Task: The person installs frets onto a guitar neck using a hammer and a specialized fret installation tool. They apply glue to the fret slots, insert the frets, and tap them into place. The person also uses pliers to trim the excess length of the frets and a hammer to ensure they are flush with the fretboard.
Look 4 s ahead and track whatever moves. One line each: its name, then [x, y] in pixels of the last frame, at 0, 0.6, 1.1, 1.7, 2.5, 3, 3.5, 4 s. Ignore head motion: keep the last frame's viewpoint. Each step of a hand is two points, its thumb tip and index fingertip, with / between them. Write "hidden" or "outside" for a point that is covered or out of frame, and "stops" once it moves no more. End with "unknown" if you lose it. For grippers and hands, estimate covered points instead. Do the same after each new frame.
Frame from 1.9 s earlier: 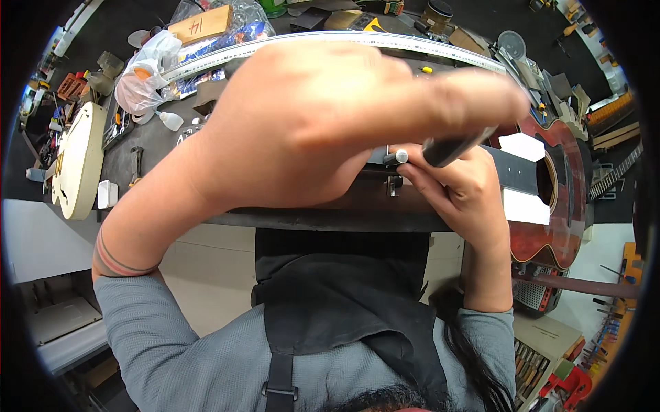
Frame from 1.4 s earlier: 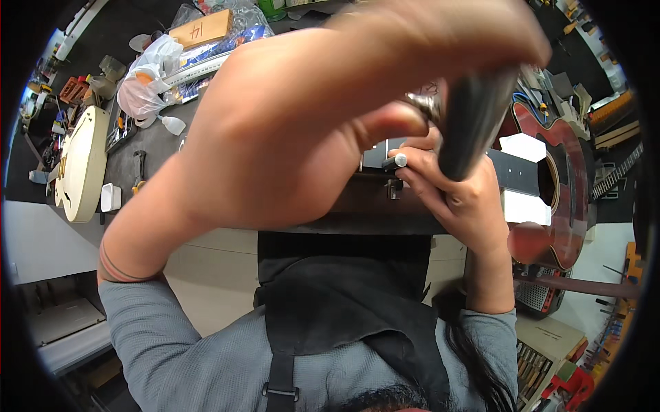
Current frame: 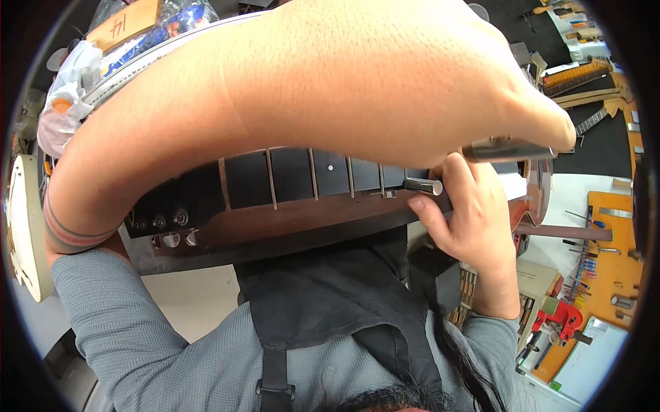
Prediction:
brass-faced fret hammer with black handle: [505, 150] [521, 159] [536, 169] [539, 142] [445, 140] [480, 74] [458, 118] [432, 113]
blue-handled steel fret setter: [424, 185] hidden hidden [420, 167] [403, 154] [396, 140] [398, 140] [391, 128]
left hand: [449, 131]/[527, 129] [438, 169]/[506, 166] [445, 165]/[509, 153] [478, 113]/[587, 132] [404, 89]/[510, 102] [424, 78]/[524, 75] [409, 86]/[505, 72] [385, 75]/[466, 58]
right hand: [421, 199]/[440, 179] [431, 208]/[435, 180] [420, 196]/[431, 157] [416, 187]/[425, 140] [413, 186]/[430, 137] [408, 181]/[426, 131] [406, 179]/[423, 121] [405, 181]/[419, 113]

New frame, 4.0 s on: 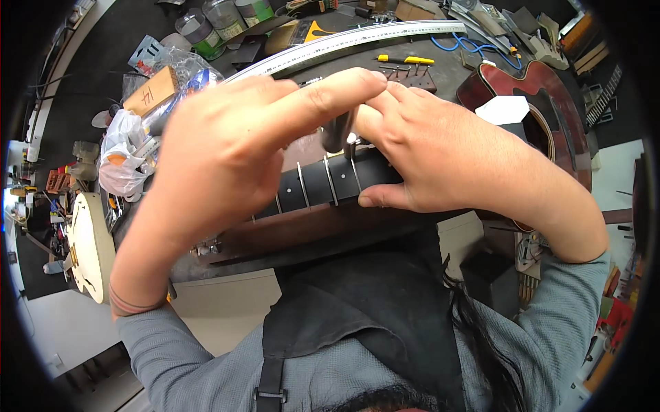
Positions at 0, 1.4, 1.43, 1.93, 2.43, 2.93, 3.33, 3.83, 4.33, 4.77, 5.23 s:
brass-faced fret hammer with black handle: [334, 132] hidden hidden [262, 192] [266, 216] stops
blue-handled steel fret setter: [352, 144] [377, 138] [378, 139] [381, 144] [381, 134] [403, 170] stops
red acoustic guitar: [505, 132] [505, 132] [505, 132] [505, 132] [505, 132] [505, 132] [437, 147] [449, 148] [479, 100] [541, 87] [581, 106]
left hand: [284, 119]/[341, 69] [258, 239]/[265, 216] [258, 237]/[264, 214] [256, 240]/[259, 219] [247, 253]/[242, 249] [181, 251]/[161, 235] [176, 248]/[167, 224] [171, 252]/[160, 229] [109, 285]/[105, 260] [79, 339]/[67, 310] [83, 376]/[57, 340]
right hand: [374, 190]/[374, 123] [392, 168]/[380, 148] [393, 167]/[379, 146] [387, 170]/[375, 144] [408, 181]/[393, 151] [432, 190]/[415, 187] [415, 179]/[390, 166] [423, 174]/[405, 166] [486, 144]/[495, 123] [566, 155]/[592, 137] [596, 184]/[619, 164]

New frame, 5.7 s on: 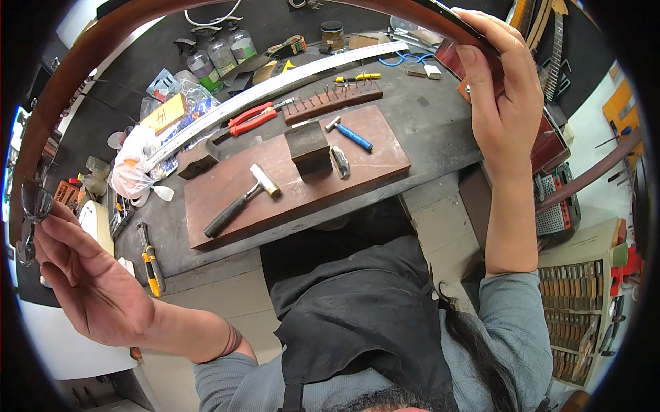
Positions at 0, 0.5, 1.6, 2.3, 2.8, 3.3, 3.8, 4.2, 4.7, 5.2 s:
brass-faced fret hammer with black handle: [247, 195] [247, 195] [247, 195] [247, 195] [247, 195] [251, 195] [259, 205] [256, 236] [305, 109] [296, 116]
red acoustic guitar: [443, 23] [434, 36] [383, 121] stops
metal fret press caul: [339, 163] [339, 163] [353, 165] [340, 191] [323, 169] [316, 125] [316, 126] [317, 130] [315, 142] [309, 142]
left hand: [46, 274]/[40, 222] [60, 268]/[58, 234] [167, 262]/[158, 248] [332, 183]/[351, 190] [319, 179]/[339, 177] [253, 223]/[249, 203] [248, 228]/[245, 205] [252, 255]/[254, 246] [265, 138]/[286, 107] [261, 141]/[283, 112]
right hand: [465, 49]/[463, 20] [445, 53]/[442, 24] [363, 172]/[369, 161] [355, 238]/[336, 164] [342, 217]/[321, 148] [332, 158]/[320, 108] [333, 159]/[321, 110] [331, 157]/[312, 113] [323, 155]/[309, 114] [315, 157]/[310, 119]

